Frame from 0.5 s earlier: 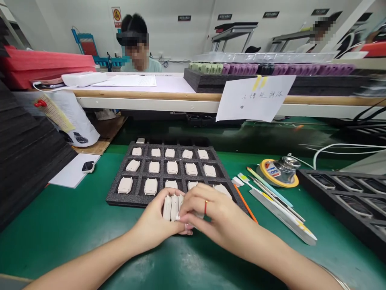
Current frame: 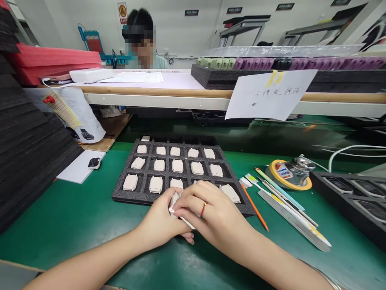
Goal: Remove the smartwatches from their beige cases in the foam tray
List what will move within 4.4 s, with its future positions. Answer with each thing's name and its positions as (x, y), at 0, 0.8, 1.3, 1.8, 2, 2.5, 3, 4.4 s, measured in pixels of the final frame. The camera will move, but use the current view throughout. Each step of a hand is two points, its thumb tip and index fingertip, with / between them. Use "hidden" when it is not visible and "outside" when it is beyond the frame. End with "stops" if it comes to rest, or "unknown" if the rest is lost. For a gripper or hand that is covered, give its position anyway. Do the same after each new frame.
stack of beige smartwatch cases: (176, 205) (191, 222) (203, 247) (204, 230) (205, 227) (198, 226) (191, 220) (186, 217)
small white wiping cloth: (181, 217) (262, 201) stops
left hand: (199, 227)/(187, 202) (210, 249)/(193, 200) (200, 250)/(214, 226) (205, 252)/(205, 201) (221, 263)/(197, 192) (224, 253)/(204, 214) (206, 213)/(201, 209) (196, 208)/(196, 205)
right hand: (176, 209)/(176, 214) (247, 183)/(243, 180) (215, 200)/(184, 193) (185, 252)/(191, 180) (188, 245)/(204, 176) (185, 238)/(200, 177) (191, 239)/(187, 184) (199, 229)/(183, 198)

